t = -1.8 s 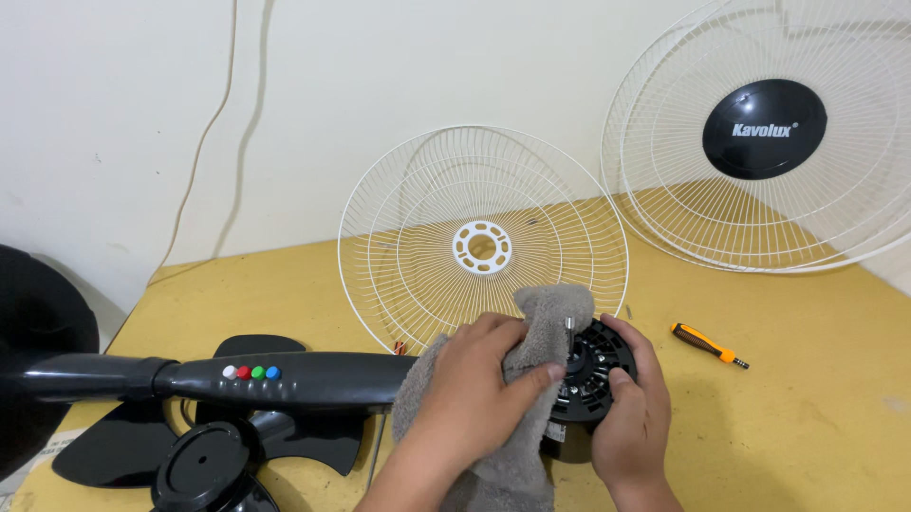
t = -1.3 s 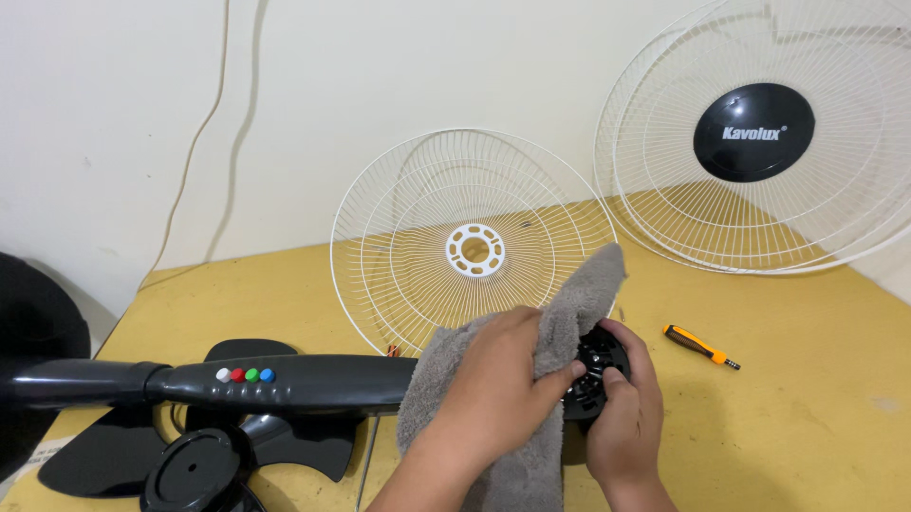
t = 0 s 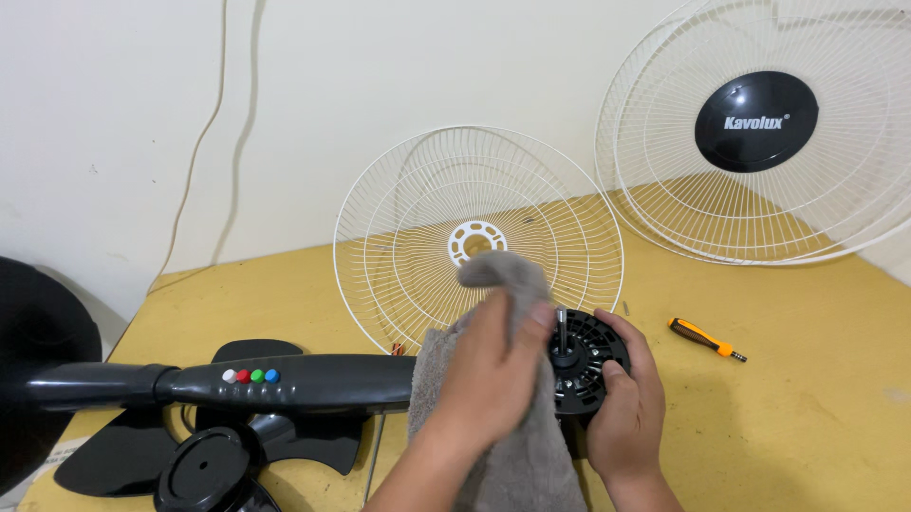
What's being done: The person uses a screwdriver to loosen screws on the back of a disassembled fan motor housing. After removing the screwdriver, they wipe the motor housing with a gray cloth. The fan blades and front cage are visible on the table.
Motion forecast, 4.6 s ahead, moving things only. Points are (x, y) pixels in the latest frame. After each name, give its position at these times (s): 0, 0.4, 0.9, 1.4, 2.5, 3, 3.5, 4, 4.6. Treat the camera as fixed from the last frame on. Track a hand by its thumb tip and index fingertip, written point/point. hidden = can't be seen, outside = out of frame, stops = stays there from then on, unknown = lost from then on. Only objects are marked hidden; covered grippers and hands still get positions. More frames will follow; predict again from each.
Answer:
gray cloth: (501, 398) (497, 385) (495, 370) (499, 373) (530, 403) (519, 391) (514, 396) (481, 394) (501, 412)
left hand: (538, 303)/(515, 284) (574, 366)/(528, 305) (589, 424)/(562, 352) (578, 447)/(568, 363) (571, 322)/(567, 294) (535, 297)/(550, 303) (527, 319)/(532, 304) (391, 336)/(413, 314) (507, 326)/(496, 314)

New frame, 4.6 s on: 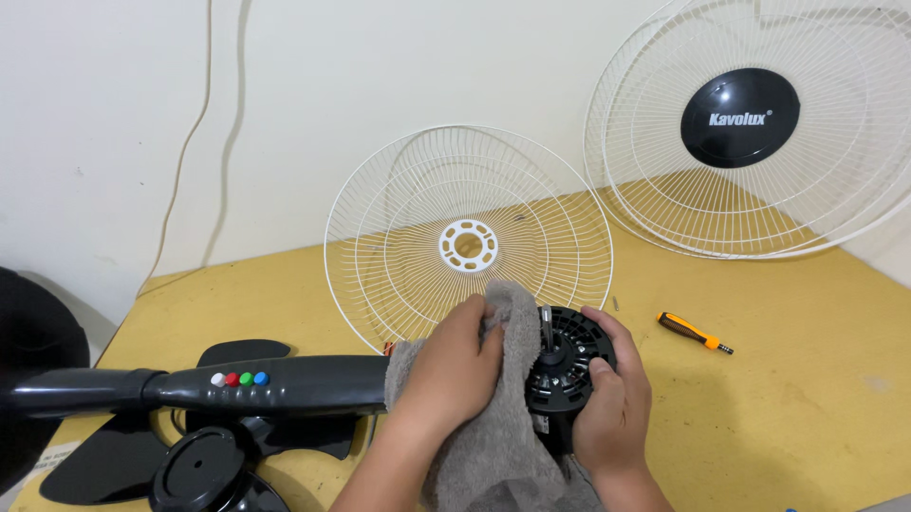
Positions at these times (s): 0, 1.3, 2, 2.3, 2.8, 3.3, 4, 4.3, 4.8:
gray cloth: (495, 412) (488, 421) (371, 356) (491, 403) (492, 399) (493, 400) (501, 400) (466, 405) (479, 381)
left hand: (501, 328)/(490, 316) (532, 322)/(491, 312) (252, 363)/(286, 304) (534, 378)/(501, 330) (543, 425)/(509, 365) (535, 421)/(510, 359) (535, 437)/(540, 378) (430, 359)/(426, 327) (432, 297)/(451, 286)

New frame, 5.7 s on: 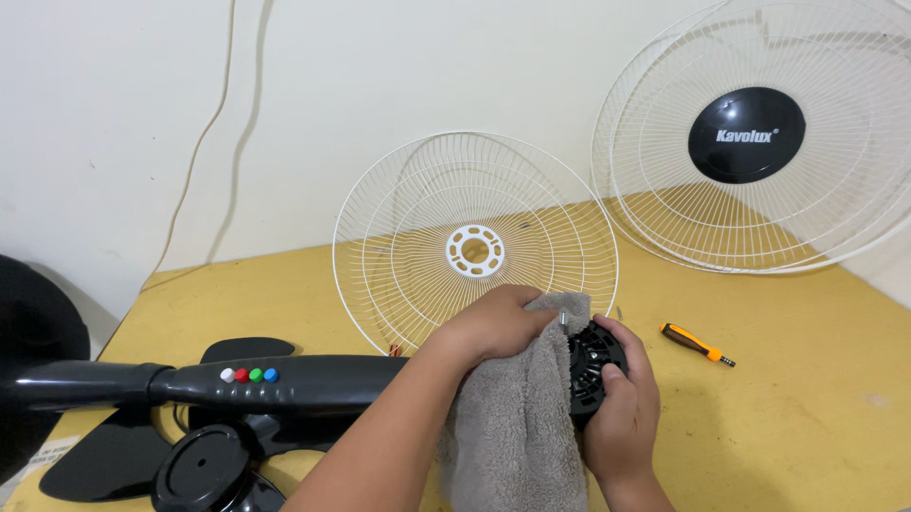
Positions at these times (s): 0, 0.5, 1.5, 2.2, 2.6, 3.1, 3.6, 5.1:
gray cloth: (518, 412) (523, 412) (529, 413) (529, 409) (536, 416) (544, 410) (540, 413) (530, 414)
left hand: (560, 314)/(550, 309) (574, 305)/(559, 306) (530, 329)/(515, 324) (549, 365)/(535, 314) (578, 372)/(557, 313) (577, 370)/(582, 321) (579, 365)/(560, 325) (571, 372)/(576, 328)

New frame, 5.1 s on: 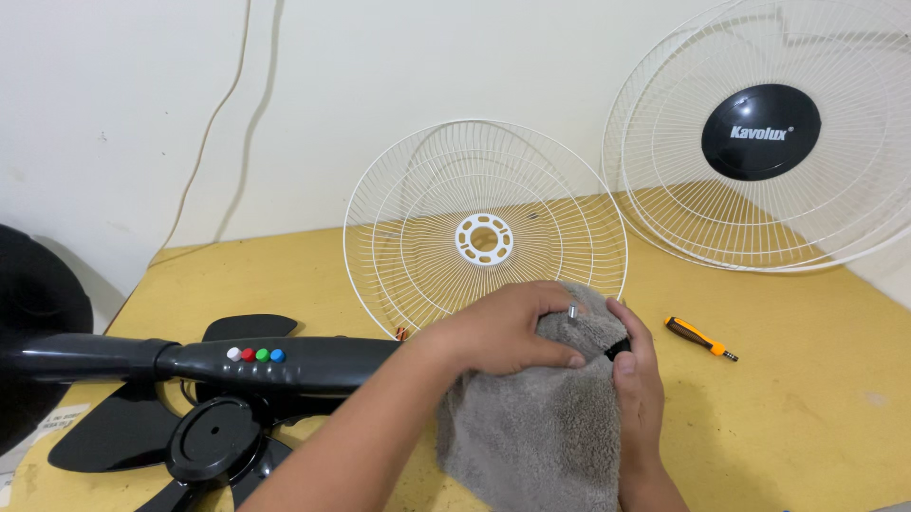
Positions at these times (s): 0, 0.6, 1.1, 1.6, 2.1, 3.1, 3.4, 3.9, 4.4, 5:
gray cloth: (538, 405) (556, 405) (548, 411) (542, 406) (515, 377) (534, 408) (483, 355) (526, 401) (528, 389) (438, 353)
left hand: (581, 364)/(586, 321) (604, 345)/(579, 318) (588, 357)/(568, 312) (576, 350)/(545, 313) (441, 281)/(457, 267) (531, 363)/(524, 353) (354, 278)/(390, 267) (540, 318)/(528, 308) (544, 276)/(532, 290) (358, 266)/(383, 265)
right hand: (626, 354)/(616, 310) (648, 351)/(625, 308) (629, 339)/(620, 311) (624, 343)/(616, 312) (632, 349)/(613, 319) (626, 355)/(612, 325) (629, 352)/(615, 321) (624, 357)/(614, 325) stops

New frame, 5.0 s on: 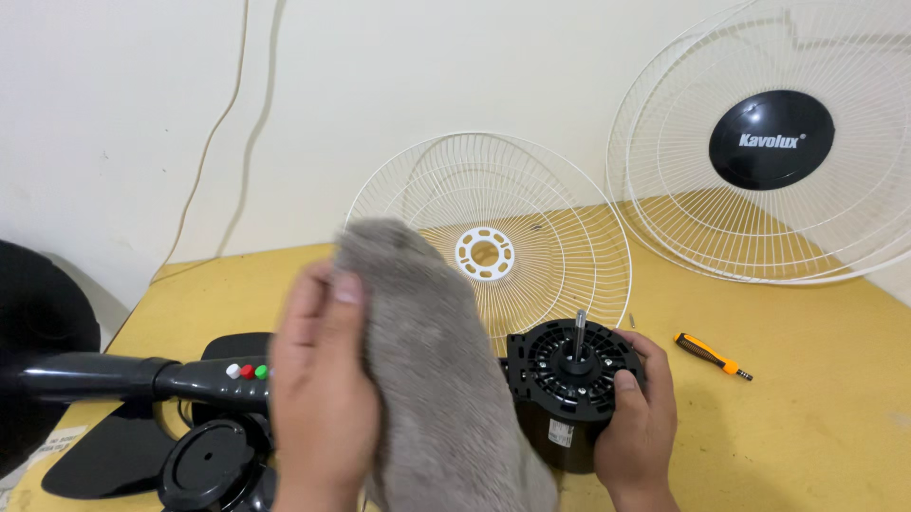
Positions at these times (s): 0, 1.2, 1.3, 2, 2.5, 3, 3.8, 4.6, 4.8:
gray cloth: (434, 373) (518, 405) (518, 415) (518, 400) (515, 400) (521, 397) (524, 420) (518, 421) (520, 413)
left hand: (352, 284)/(379, 281) (531, 437)/(518, 367) (531, 463)/(515, 404) (555, 437)/(539, 363) (565, 424)/(539, 345) (585, 458)/(575, 390) (561, 438)/(548, 353) (542, 447)/(546, 372) (570, 457)/(555, 380)

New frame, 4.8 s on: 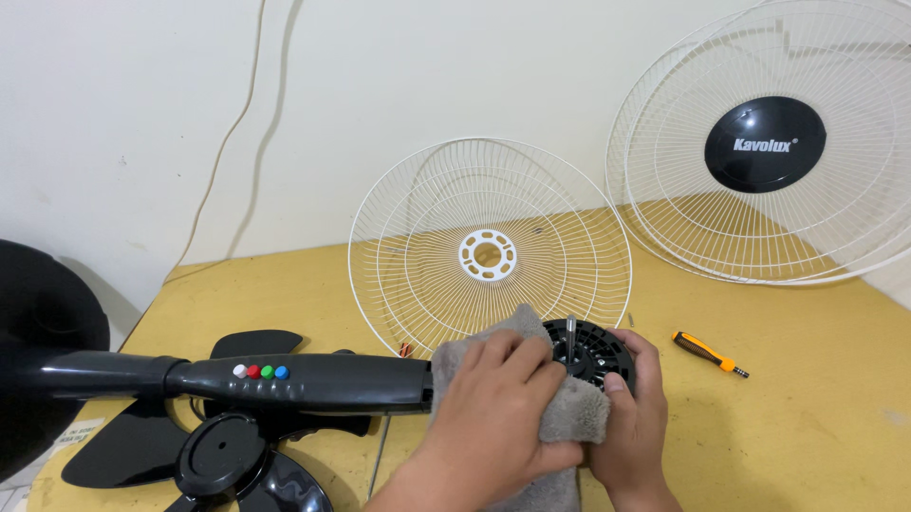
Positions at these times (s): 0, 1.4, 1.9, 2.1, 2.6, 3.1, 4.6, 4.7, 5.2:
gray cloth: (524, 410) (518, 417) (532, 416) (532, 413) (520, 405) (503, 432) (505, 391) (530, 396) (537, 407)
left hand: (573, 453)/(558, 378) (564, 384)/(556, 330) (570, 296)/(560, 310) (571, 293)/(551, 322) (456, 311)/(475, 302) (494, 421)/(471, 374) (448, 353)/(434, 308) (517, 329)/(468, 284) (520, 325)/(488, 279)

